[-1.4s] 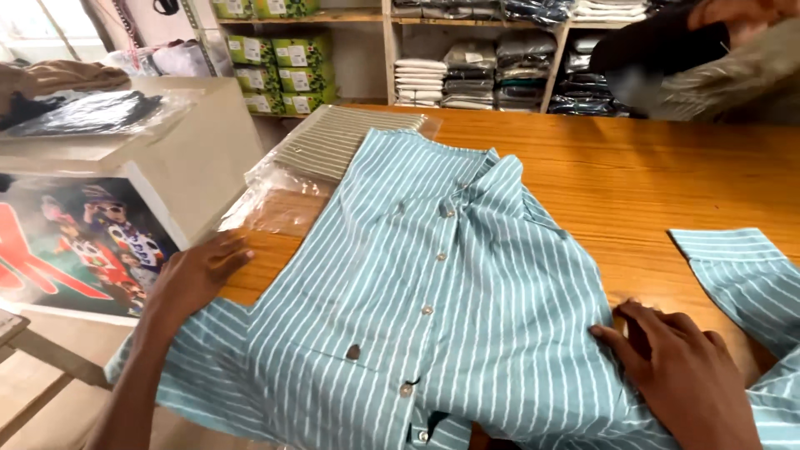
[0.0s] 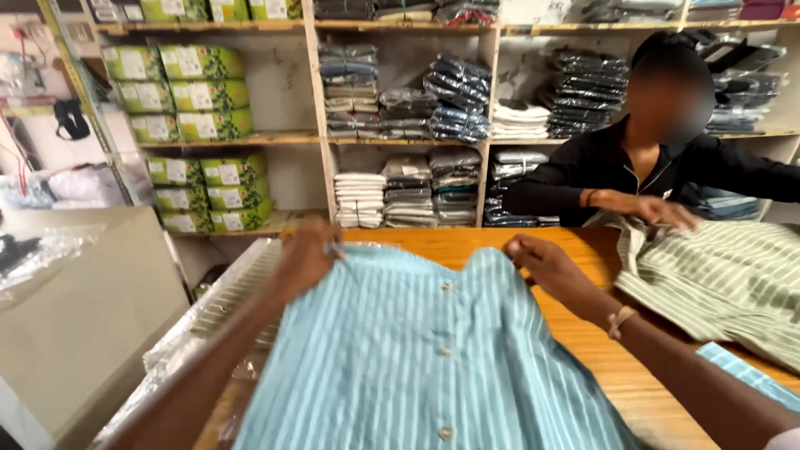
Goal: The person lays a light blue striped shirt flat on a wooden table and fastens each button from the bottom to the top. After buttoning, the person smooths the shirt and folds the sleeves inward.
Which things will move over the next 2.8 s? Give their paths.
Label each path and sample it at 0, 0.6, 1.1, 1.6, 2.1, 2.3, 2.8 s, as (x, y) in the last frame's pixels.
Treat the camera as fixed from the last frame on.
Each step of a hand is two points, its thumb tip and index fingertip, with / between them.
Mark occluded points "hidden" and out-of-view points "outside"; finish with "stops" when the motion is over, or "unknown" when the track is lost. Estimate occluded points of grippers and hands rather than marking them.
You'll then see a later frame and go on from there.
light blue striped shirt: (431, 394) (421, 393) (416, 411) (407, 427) (409, 424) (411, 423) (424, 407)
left hand: (343, 261)/(338, 247) (324, 265)/(314, 266) (318, 265)/(311, 265) (294, 254)/(291, 254) (295, 252)/(290, 252) (298, 255)/(293, 255) (325, 253)/(310, 252)
right hand: (511, 258)/(506, 261) (510, 279)/(512, 274) (488, 285)/(479, 274) (495, 280)/(485, 268) (550, 249)/(531, 245) (521, 280)/(518, 267) (531, 262)/(534, 257)

